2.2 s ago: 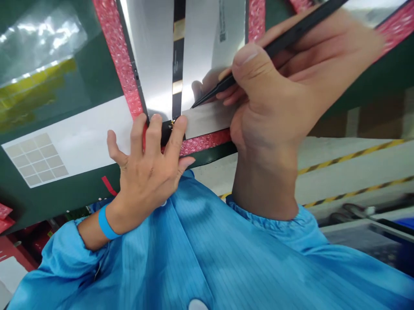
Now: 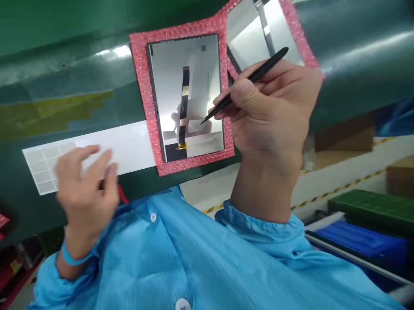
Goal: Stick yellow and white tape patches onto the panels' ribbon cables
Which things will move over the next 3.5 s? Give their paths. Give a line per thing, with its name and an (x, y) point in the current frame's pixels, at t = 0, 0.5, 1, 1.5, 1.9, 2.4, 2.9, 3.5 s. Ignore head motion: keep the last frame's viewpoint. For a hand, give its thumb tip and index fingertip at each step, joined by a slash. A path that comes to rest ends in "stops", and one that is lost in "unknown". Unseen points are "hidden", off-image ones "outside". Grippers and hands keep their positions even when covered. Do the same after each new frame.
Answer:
black tweezers: (245, 85) (218, 109) (219, 107) (217, 110) (218, 110) (221, 107) (232, 106) (237, 110)
white tape patch: (199, 127) (187, 144) (186, 144) (186, 144) (186, 144) (187, 143) (185, 144) (184, 144)
left hand: (111, 169)/(113, 151) (170, 161)/(173, 145) (174, 161)/(184, 149) (177, 161)/(184, 151) (176, 160)/(185, 151) (184, 165)/(182, 143) (188, 167)/(181, 139) (188, 168)/(178, 143)
right hand: (221, 88)/(227, 92) (197, 110)/(210, 115) (197, 112)/(206, 114) (197, 111)/(207, 116) (196, 113)/(207, 118) (198, 113)/(213, 114) (206, 110)/(223, 111) (218, 104)/(229, 110)

